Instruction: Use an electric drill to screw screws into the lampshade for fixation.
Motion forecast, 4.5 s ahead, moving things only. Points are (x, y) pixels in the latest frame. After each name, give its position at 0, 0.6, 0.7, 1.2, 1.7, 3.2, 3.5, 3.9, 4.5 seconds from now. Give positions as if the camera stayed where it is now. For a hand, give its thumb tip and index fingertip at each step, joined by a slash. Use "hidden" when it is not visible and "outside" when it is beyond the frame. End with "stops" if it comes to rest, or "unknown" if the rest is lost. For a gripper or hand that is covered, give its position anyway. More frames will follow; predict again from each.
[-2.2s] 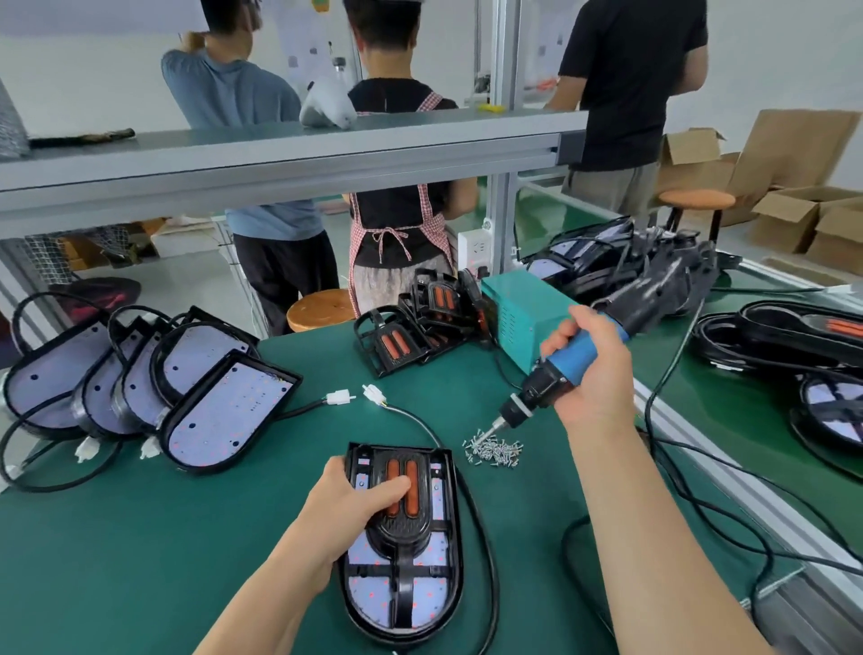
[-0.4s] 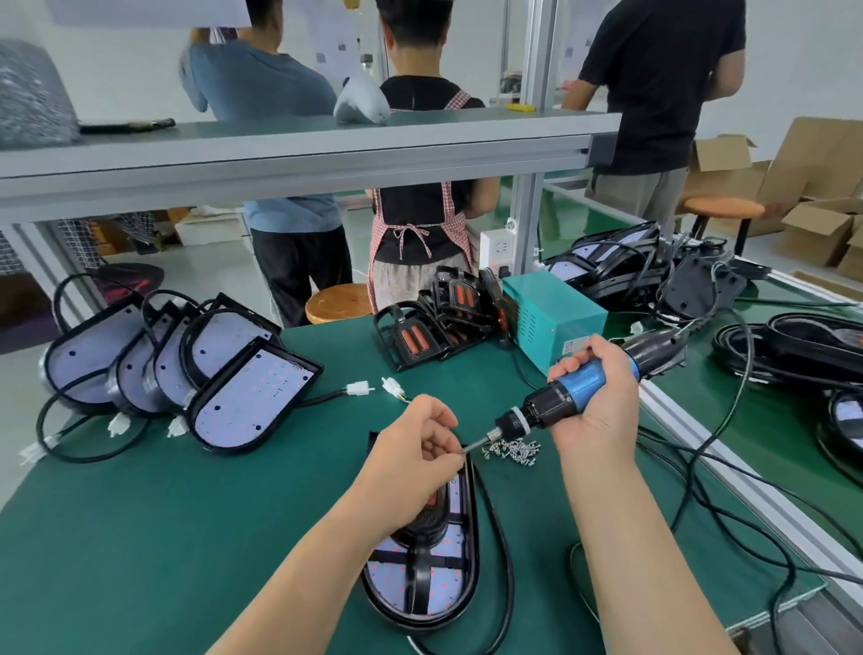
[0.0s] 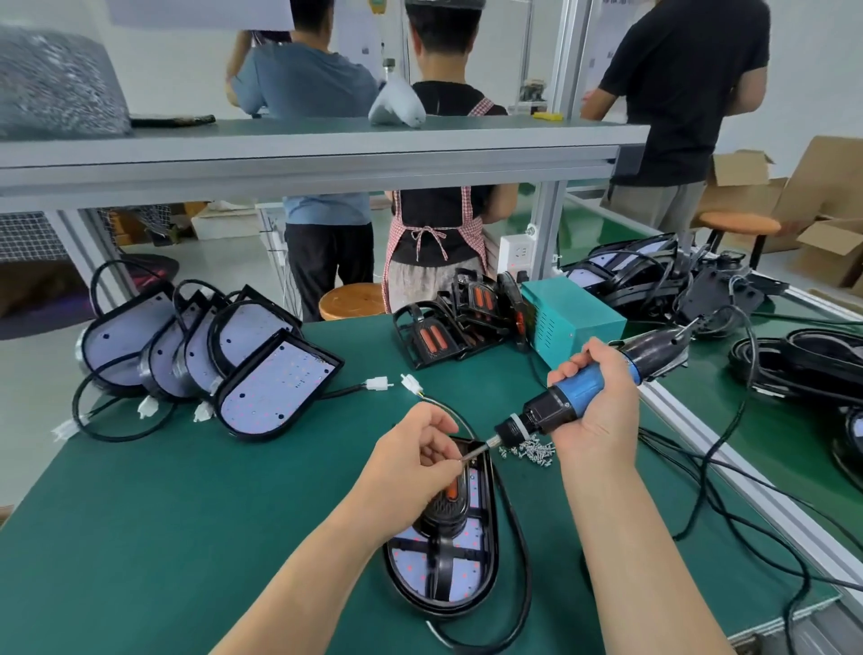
blue and black electric screwdriver: (581, 388) (559, 398) (556, 398) (557, 399) (557, 417) (525, 419) (526, 429) (565, 394) (616, 428)
small silver screw: (462, 461) (435, 472) (433, 469) (432, 478) (483, 548) hidden hidden hidden hidden
left hand: (450, 465)/(455, 435) (426, 473)/(433, 450) (422, 473)/(429, 446) (425, 484)/(423, 447) (446, 476)/(408, 479) (449, 483)/(420, 478) (448, 482)/(417, 477) (444, 481)/(415, 476) (461, 400)/(453, 389)
right hand: (580, 341)/(590, 355) (557, 350)/(566, 359) (555, 352)/(563, 361) (557, 349)/(568, 358) (537, 366)/(553, 377) (490, 398)/(506, 408) (481, 406)/(496, 407) (531, 346)/(549, 347) (614, 385)/(606, 392)

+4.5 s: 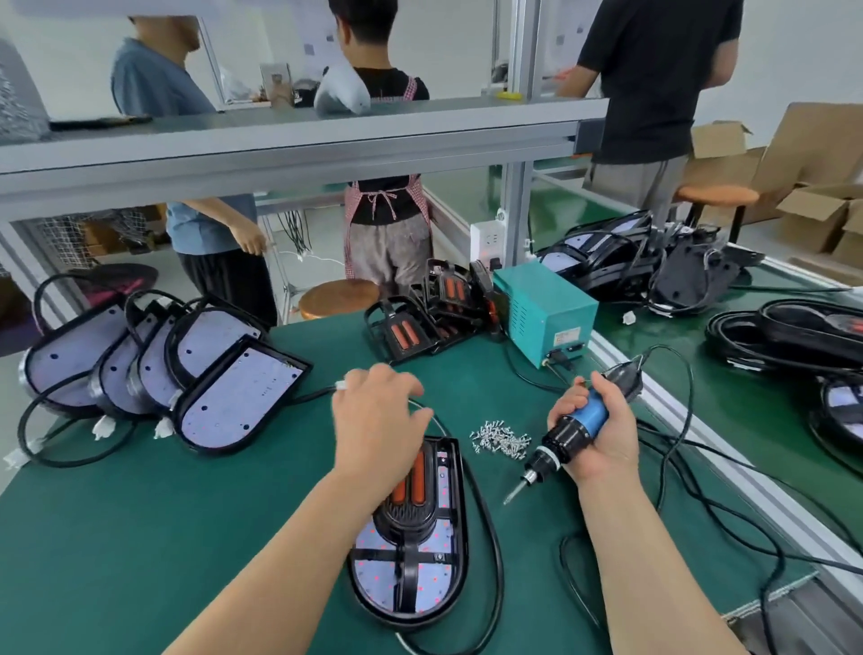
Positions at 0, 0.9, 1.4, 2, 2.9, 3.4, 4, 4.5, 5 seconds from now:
blue and black electric screwdriver: (589, 416) (586, 416) (589, 415) (592, 415) (547, 375) (535, 381) (496, 345) (450, 334) (444, 337)
small silver screw: hidden hidden hidden hidden (414, 445) (403, 454) (388, 428) (377, 444) (376, 443)
left hand: (428, 398)/(420, 387) (443, 411)/(452, 410) (446, 400)/(451, 395) (470, 409)/(475, 407) (408, 457)/(409, 450) (397, 463)/(401, 456) (402, 464)/(362, 468) (404, 469)/(390, 462) (403, 467)/(390, 463)
right hand: (586, 372)/(578, 379) (582, 374)/(576, 382) (585, 371)/(577, 379) (587, 371)/(580, 380) (546, 325)/(552, 343) (531, 336)/(539, 347) (488, 303)/(499, 312) (434, 299)/(448, 307) (427, 298)/(444, 307)

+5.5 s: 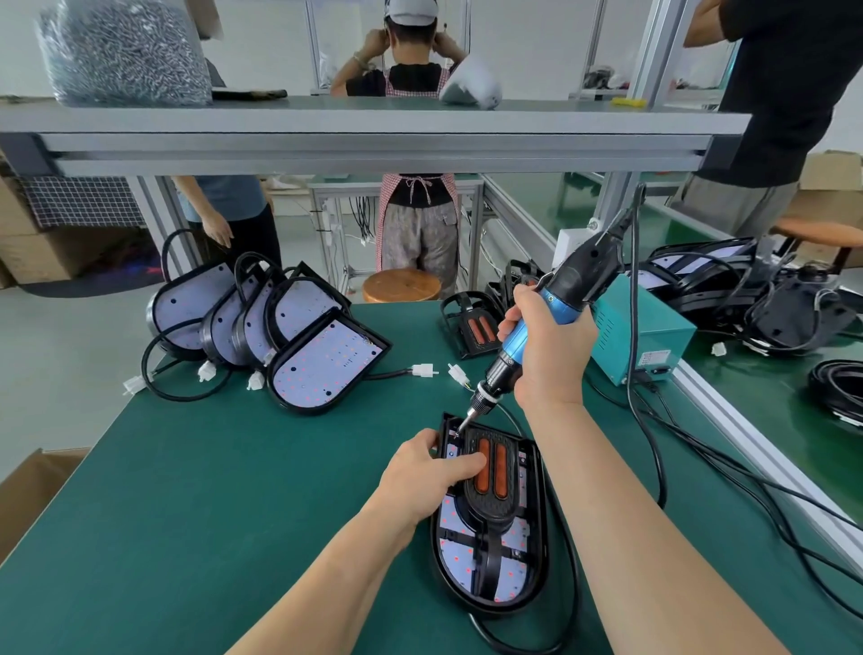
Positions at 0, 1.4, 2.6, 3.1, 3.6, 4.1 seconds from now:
blue and black electric screwdriver: (531, 330) (514, 329) (714, 440) (711, 439) (704, 420) (643, 396)
left hand: (485, 458)/(465, 452) (483, 457)/(463, 452) (553, 422)/(547, 426) (540, 437)/(545, 429) (535, 438)/(532, 423) (487, 451)/(474, 438)
right hand: (515, 291)/(528, 297) (481, 299)/(494, 297) (718, 396)/(713, 406) (714, 397)/(711, 405) (704, 375)/(713, 392) (647, 343)/(658, 363)

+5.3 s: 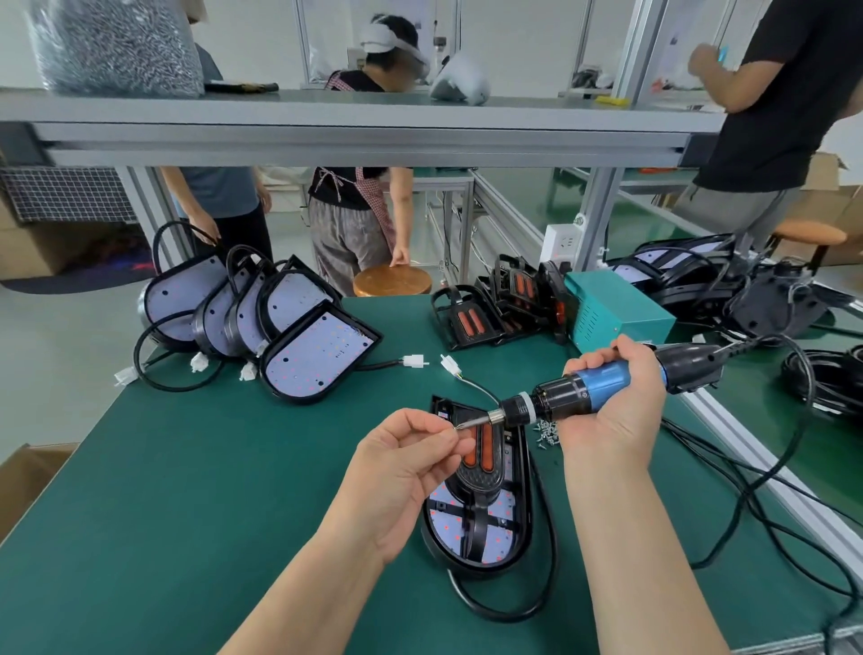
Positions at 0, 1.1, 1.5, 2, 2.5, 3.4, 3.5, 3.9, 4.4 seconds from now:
blue and black electric screwdriver: (604, 384) (582, 409) (592, 393) (544, 390) (530, 383) (500, 392) (494, 392) (514, 390) (519, 386)
small silver screw: (456, 428) (450, 439) (454, 444) (448, 500) (446, 497) hidden hidden hidden hidden
left hand: (455, 439)/(445, 430) (450, 440)/(447, 407) (419, 430)/(395, 396) (474, 448)/(461, 460) (478, 448)/(461, 459) (460, 458)/(449, 464) (458, 457)/(448, 464) (471, 451)/(450, 461) (473, 451)/(459, 459)
right hand: (609, 333)/(618, 352) (577, 368)/(586, 383) (588, 350)/(597, 362) (527, 344)/(541, 352) (510, 342)/(522, 340) (465, 366)/(484, 371) (455, 369)/(474, 372) (474, 364)/(487, 352) (483, 365)/(489, 343)

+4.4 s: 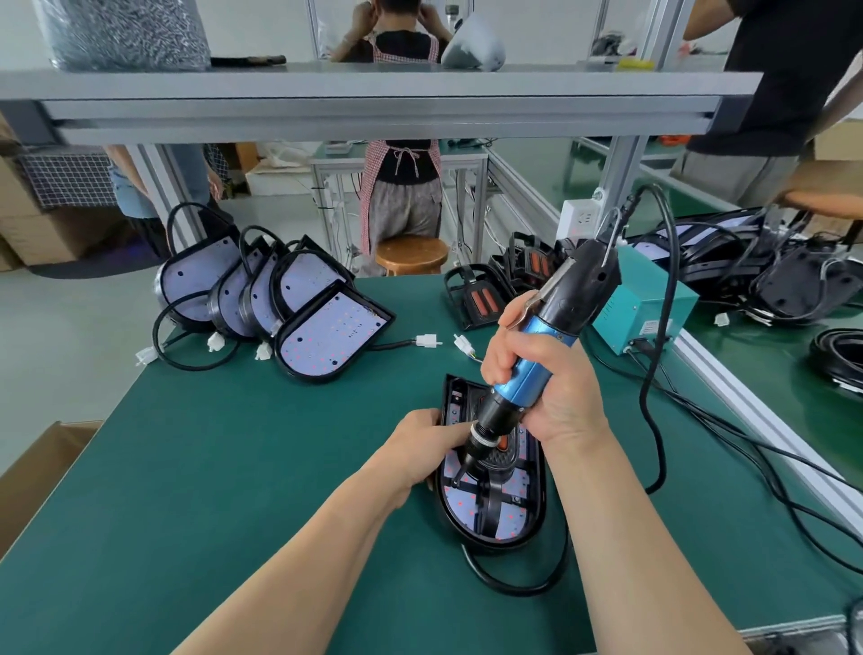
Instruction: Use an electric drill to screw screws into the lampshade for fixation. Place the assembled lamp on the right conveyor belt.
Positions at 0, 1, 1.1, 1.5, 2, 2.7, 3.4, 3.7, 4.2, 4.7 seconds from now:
blue and black electric screwdriver: (534, 362) (562, 352) (573, 351) (628, 368) (673, 420) (691, 411) (724, 437) stops
black lamp with orange-striped shade: (492, 469) (502, 472) (502, 472) (502, 472) (502, 472) (493, 464) (488, 464) (486, 463) (487, 459) (569, 380)
left hand: (487, 429)/(472, 437) (446, 452)/(471, 467) (453, 449)/(473, 467) (503, 438)/(507, 462) (557, 445)/(547, 422) (501, 445)/(471, 430) (491, 440)/(468, 424) (488, 439)/(471, 423) (482, 415)/(478, 418) (479, 431)/(480, 409)
right hand: (497, 341)/(503, 320) (538, 312)/(549, 301) (562, 304)/(568, 298) (620, 320)/(627, 333) (666, 381)/(667, 389) (683, 377)/(720, 408) (542, 386)/(543, 395) (498, 387)/(514, 384) (498, 396)/(507, 397) (614, 339)/(608, 344)

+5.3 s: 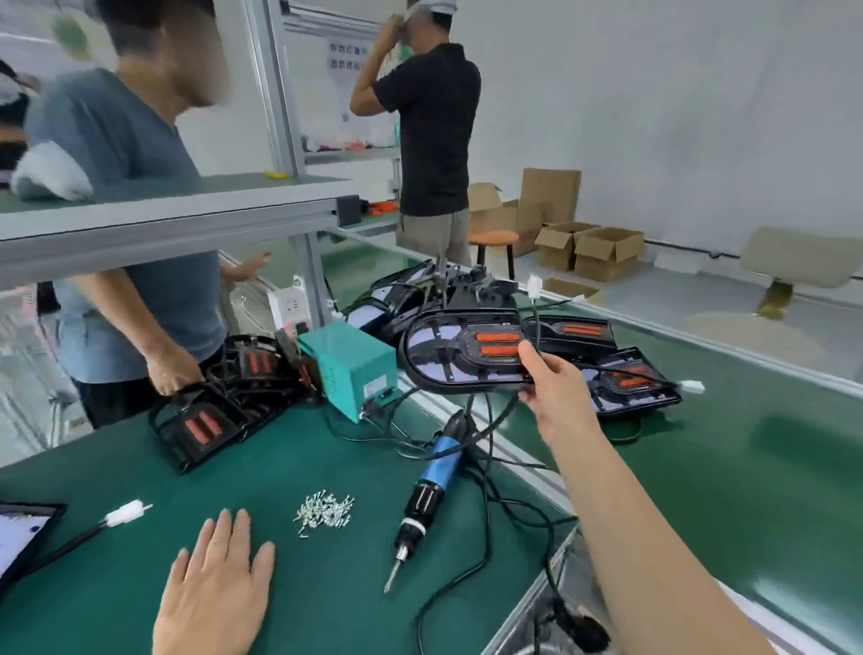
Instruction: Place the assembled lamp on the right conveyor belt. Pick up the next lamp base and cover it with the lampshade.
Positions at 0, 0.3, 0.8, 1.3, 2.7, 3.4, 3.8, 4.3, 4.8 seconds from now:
black lamp with orange-striped shade: (468, 351) (566, 343) (626, 379) (617, 390) (550, 405) hidden hidden hidden hidden
black lamp base with white LED board: (19, 537) (19, 537) (19, 537) (19, 537) (19, 537) (17, 541) (7, 559) (75, 569) (165, 625)
left hand: (266, 492)/(244, 462) (273, 474)/(248, 449) (298, 474)/(279, 448) (275, 491)/(253, 458) (246, 537)/(239, 510) outside outside outside (36, 623)/outside
right hand: (520, 343)/(515, 356) (611, 346)/(602, 361) (667, 367)/(666, 366) (658, 381)/(672, 365) (225, 517)/(236, 473) (229, 536)/(230, 503) (138, 525)/(115, 481) (105, 561)/(91, 526) (174, 598)/(151, 575)

